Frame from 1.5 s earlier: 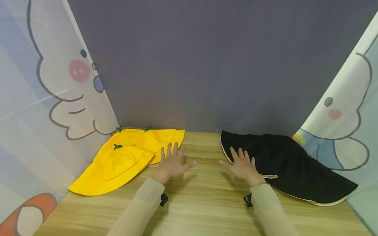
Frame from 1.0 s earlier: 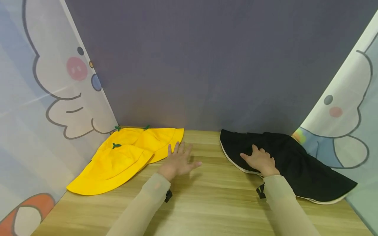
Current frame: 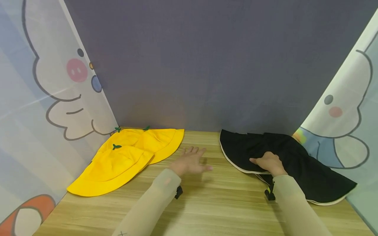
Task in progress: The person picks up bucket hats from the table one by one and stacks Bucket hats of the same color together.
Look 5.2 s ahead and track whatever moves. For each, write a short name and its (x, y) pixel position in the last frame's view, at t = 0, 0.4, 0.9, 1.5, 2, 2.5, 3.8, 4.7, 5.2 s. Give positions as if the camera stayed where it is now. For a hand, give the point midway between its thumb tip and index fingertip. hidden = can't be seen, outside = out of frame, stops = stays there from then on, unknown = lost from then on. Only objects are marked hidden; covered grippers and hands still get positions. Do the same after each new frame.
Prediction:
black bucket hat with cream trim: (246, 151) (244, 153) (239, 158) (232, 162) (230, 165) (223, 166) (206, 169) (206, 173) (206, 175)
right hand: (260, 163) (260, 161) (259, 162) (252, 164) (248, 165) (238, 164) (221, 167) (221, 171) (221, 172)

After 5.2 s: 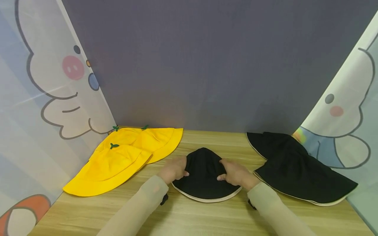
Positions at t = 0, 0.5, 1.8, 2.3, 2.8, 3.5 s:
left hand: (186, 171) (185, 173) (189, 175) (195, 189) stops
right hand: (220, 172) (219, 174) (219, 178) (219, 177) (220, 177) (229, 175)

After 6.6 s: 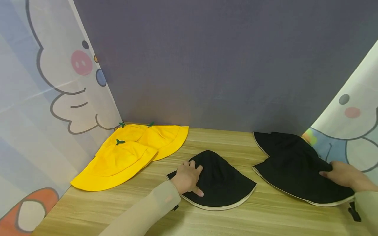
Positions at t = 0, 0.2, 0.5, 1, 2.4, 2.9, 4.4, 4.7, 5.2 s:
black bucket hat with cream trim: hidden (293, 170) (285, 167) (277, 164) (271, 158) (269, 155) (246, 147) (238, 151) (224, 153)
left hand: (201, 186) (201, 186) (201, 186) (200, 188) (240, 157) (241, 150) (222, 140) (215, 141) (200, 145)

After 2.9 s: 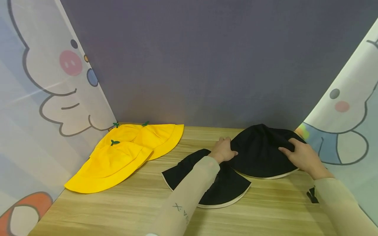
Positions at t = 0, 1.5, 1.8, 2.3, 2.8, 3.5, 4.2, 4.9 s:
black bucket hat with cream trim: (263, 151) (240, 144) (232, 148) (219, 150) (211, 156) (207, 168) (206, 174) (207, 175)
left hand: (236, 147) (217, 137) (210, 139) (195, 144) (187, 150) (184, 162) (181, 171) (182, 169)
right hand: (288, 148) (265, 140) (256, 145) (243, 150) (234, 155) (230, 166) (229, 174) (227, 173)

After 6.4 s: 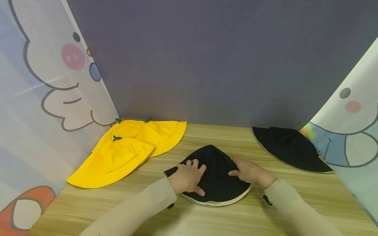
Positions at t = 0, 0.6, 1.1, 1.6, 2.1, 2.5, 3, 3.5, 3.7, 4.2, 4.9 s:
right hand: (231, 170) (230, 170) (230, 170) (230, 170) (230, 170) (231, 171) (232, 173) (242, 169) (249, 166) (274, 161) (294, 152)

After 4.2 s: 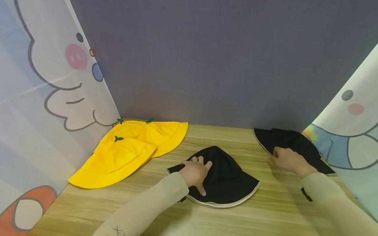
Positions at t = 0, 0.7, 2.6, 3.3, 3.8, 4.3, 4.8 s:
black bucket hat with cream trim: (292, 145) (292, 145) hidden hidden (283, 153) (277, 156) (273, 159)
right hand: (276, 162) (296, 153) unknown

